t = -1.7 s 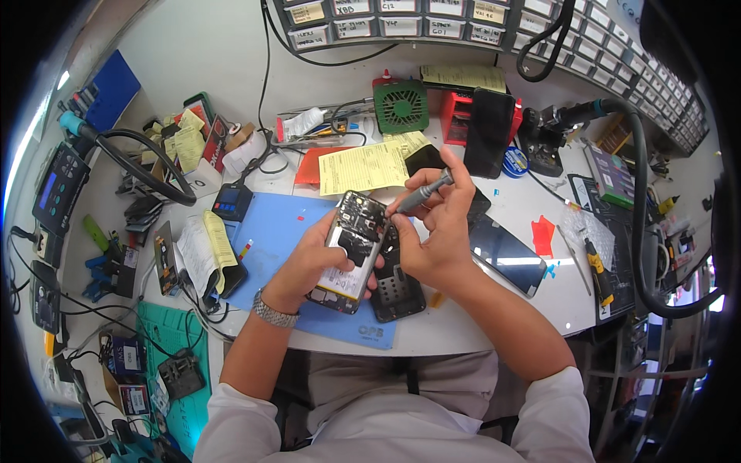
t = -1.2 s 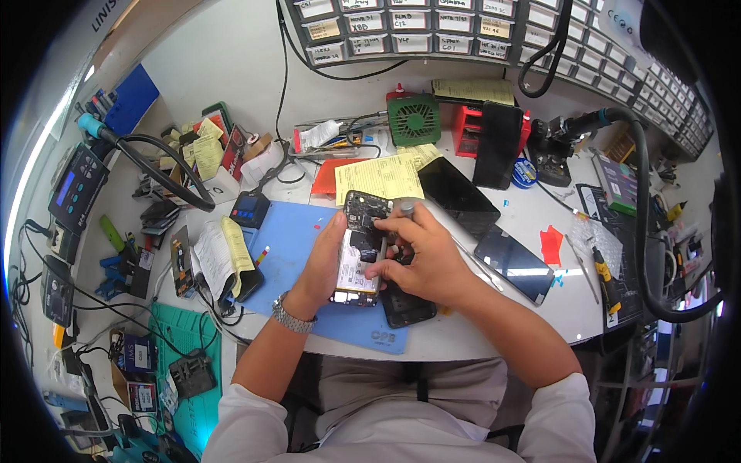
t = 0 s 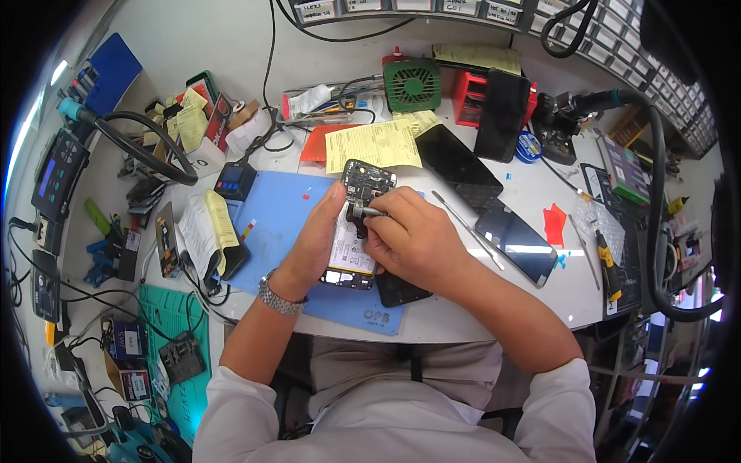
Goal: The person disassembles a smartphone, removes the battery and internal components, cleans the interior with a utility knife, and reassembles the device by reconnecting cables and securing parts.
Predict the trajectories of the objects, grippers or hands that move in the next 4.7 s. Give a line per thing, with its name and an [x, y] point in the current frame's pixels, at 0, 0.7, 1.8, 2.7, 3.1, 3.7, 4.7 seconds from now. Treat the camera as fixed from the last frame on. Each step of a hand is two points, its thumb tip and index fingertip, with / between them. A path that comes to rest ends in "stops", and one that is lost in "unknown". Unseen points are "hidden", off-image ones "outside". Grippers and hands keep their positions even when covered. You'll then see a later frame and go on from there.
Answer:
gray precision screwdriver: [368, 213] [360, 221] [421, 154] [464, 144] [460, 154] [450, 159] [426, 171]
black motherboard cover with graphite sheet: [367, 188] [373, 195] [386, 187] [367, 177] [369, 184] [371, 186] [374, 189]
left hand: [334, 179]/[378, 190] [340, 183]/[387, 201] [346, 188]/[392, 208] [329, 176]/[386, 194] [327, 178]/[386, 197] [332, 181]/[387, 197] [340, 181]/[387, 197]
right hand: [376, 241]/[379, 227] [384, 252]/[379, 233] [412, 172]/[407, 174] [460, 156]/[456, 119] [433, 170]/[473, 117] [430, 169]/[456, 125] [413, 185]/[413, 156]

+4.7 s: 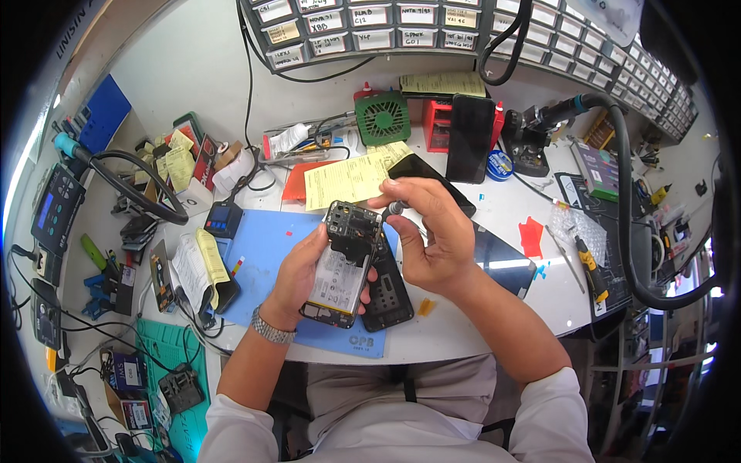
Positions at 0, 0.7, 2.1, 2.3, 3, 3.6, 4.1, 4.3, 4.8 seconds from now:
opened smartphone body: [342, 265] [342, 265] [340, 265] [340, 263] [335, 257] [317, 231] [344, 244] [345, 246] [321, 228]
gray precision screwdriver: [395, 210] [398, 209] [388, 211] [401, 200] [400, 196] [398, 191] [404, 191] [401, 193] [440, 157]
black motherboard cover with graphite sheet: [352, 228] [355, 229] [354, 229] [356, 228] [364, 236] [365, 263] [362, 271] stops
silver phone battery: [338, 280] [338, 280] [337, 279] [336, 276] [331, 272] [319, 244] [342, 259] [342, 261] [323, 241]
left hand: [320, 223]/[365, 235] [319, 222]/[367, 235] [319, 221]/[366, 235] [321, 221]/[363, 232] [325, 222]/[354, 227] [281, 214]/[330, 202] [311, 222]/[352, 210] [313, 225]/[351, 208] [284, 214]/[332, 201]
right hand: [386, 223]/[380, 199] [390, 221]/[388, 189] [380, 224]/[383, 177] [390, 219]/[408, 159] [377, 225]/[378, 219] [378, 226]/[376, 220] [375, 229]/[373, 222] [376, 230]/[374, 225] [429, 196]/[429, 189]

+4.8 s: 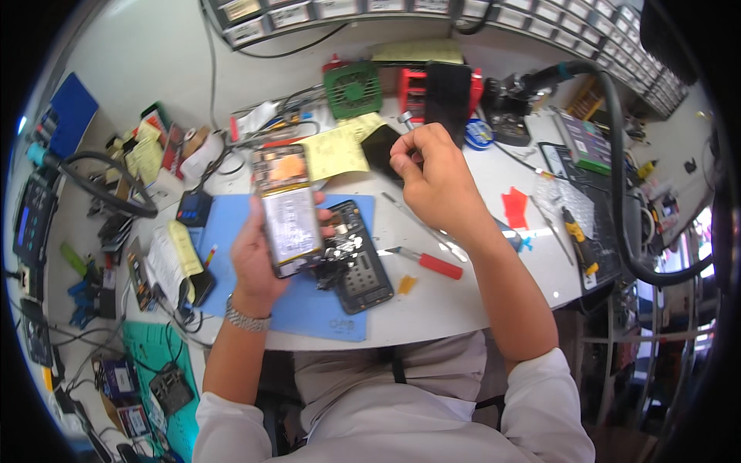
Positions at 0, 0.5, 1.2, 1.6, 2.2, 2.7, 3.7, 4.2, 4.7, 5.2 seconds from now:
opened smartphone body: [288, 210] [268, 207] [263, 212] [290, 322] [297, 352] [301, 355] [317, 361] [343, 372] [307, 365] [346, 370]
gray precision screwdriver: [410, 125] [466, 174] stops
silver phone battery: [292, 223] [272, 218] [269, 223] [303, 336] [311, 363] [317, 368] [328, 376] [369, 410] [368, 376] [410, 411]
thin metal scalpel tool: [552, 229] [552, 229] [563, 202] [510, 326] [390, 355] [404, 347] [369, 352] [396, 351] [433, 371] [477, 392]
left hand: [249, 198]/[299, 180] [234, 196]/[277, 174] [218, 208]/[273, 181] [239, 322]/[300, 293] [252, 362]/[309, 327] [261, 369]/[315, 327] [286, 373]/[330, 336] [312, 386]/[348, 345] [288, 368]/[322, 340] [276, 346]/[363, 344]
right hand: [401, 167]/[400, 160] [490, 161]/[482, 153] [564, 214]/[559, 205] [493, 332]/[480, 320] [362, 362]/[385, 359] [371, 353]/[390, 347] [377, 366]/[356, 358] [383, 392]/[364, 399] [367, 370]/[367, 351] [423, 409]/[424, 400]

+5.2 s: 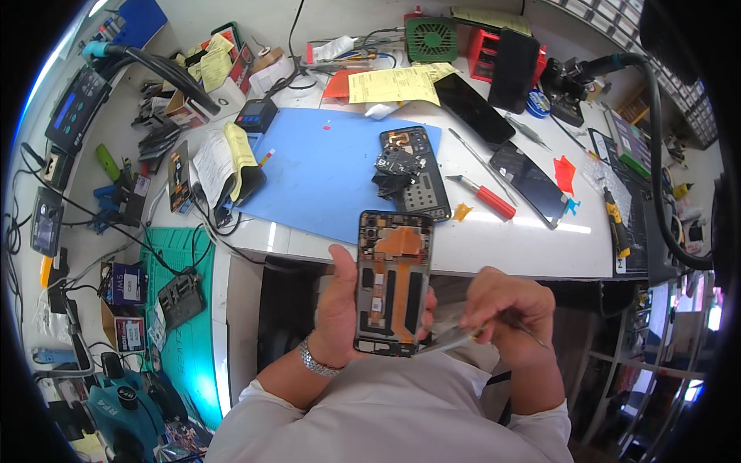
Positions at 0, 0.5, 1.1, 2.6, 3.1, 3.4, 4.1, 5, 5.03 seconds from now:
opened smartphone body: [393, 282] [351, 250] [406, 288] [343, 235] [351, 251] [363, 259] [377, 277] stops
silver phone battery: [454, 337] [592, 259] [584, 259] stops
thin metal scalpel tool: [523, 328] [492, 324] [451, 318] [444, 323] [399, 294] [397, 298] [436, 293] hidden hidden
left hand: [323, 244]/[416, 257] [301, 232]/[369, 213] [373, 305]/[406, 245] [299, 254]/[357, 202] [333, 296]/[372, 222] [349, 305]/[382, 232] [370, 332]/[389, 242] [367, 329]/[394, 244] [369, 329]/[395, 244]
right hand: [470, 334]/[474, 322] [604, 248]/[611, 240] [444, 288]/[449, 264] [429, 338]/[421, 318] [419, 299]/[402, 290] [421, 299]/[403, 296] [433, 308]/[410, 310] [431, 314]/[408, 314] [432, 314]/[409, 314]

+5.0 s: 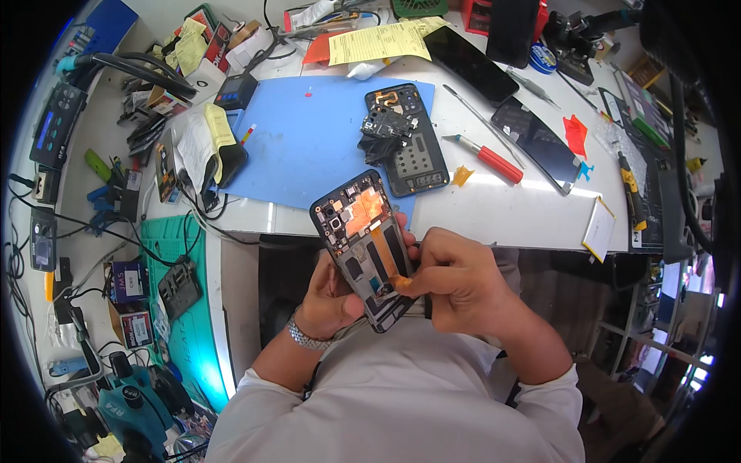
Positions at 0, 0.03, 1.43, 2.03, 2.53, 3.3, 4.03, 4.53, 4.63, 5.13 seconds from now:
opened smartphone body: [365, 250] [365, 251] [287, 178] [373, 134] [380, 129] [378, 144] [331, 163] [333, 165] [335, 164] [329, 158]
thin metal scalpel tool: hidden hidden [496, 241] [568, 174] [512, 136] [480, 74] [411, 36] [425, 40] [426, 40] [419, 95]
dark glass screen protector: hidden hidden hidden [373, 134] [380, 129] [378, 144] [331, 166] [333, 168] [335, 167] [329, 161]
left hand: [352, 312]/[387, 211] [354, 312]/[388, 211] [357, 223]/[275, 162] [378, 174]/[328, 112] [378, 176]/[333, 110] [378, 179]/[329, 119] [372, 188]/[328, 135] [367, 183]/[328, 140] [371, 186]/[332, 142] [358, 178]/[323, 137]
right hand: [431, 288]/[404, 289] [431, 287]/[405, 289] [476, 240]/[472, 209] [524, 163]/[560, 157] [441, 118]/[450, 103] [428, 88]/[438, 81] [346, 99]/[362, 94] [353, 109]/[365, 100] [356, 110]/[369, 100] [360, 125]/[372, 105]

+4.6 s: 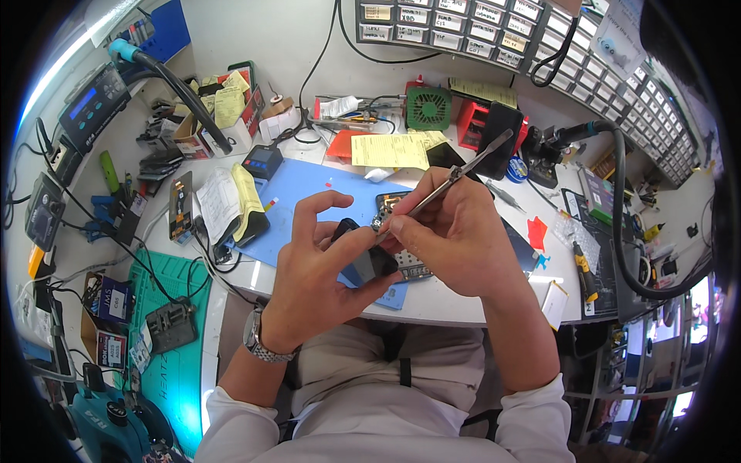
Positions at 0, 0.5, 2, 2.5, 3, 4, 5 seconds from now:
opened smartphone body: [365, 255] [360, 250] [325, 253] [333, 250] [351, 250] [342, 268] [243, 276]
thin metal scalpel tool: [448, 182] [439, 220] [402, 186] [453, 207] [405, 280] [409, 296] [451, 314]
dark glass screen protector: [365, 257] [360, 252] hidden [331, 253] [350, 263] [343, 283] [357, 319]
left hand: [386, 274]/[369, 240] [377, 267]/[362, 234] [345, 266]/[320, 237] [359, 266]/[310, 204] [322, 251]/[341, 206] [307, 261]/[351, 222] [180, 263]/[242, 226]
right hand: [396, 223]/[403, 216] [398, 234]/[408, 222] [360, 239]/[369, 230] [402, 233]/[395, 225] [385, 244]/[384, 236] [390, 261]/[385, 257] [393, 280]/[403, 283]

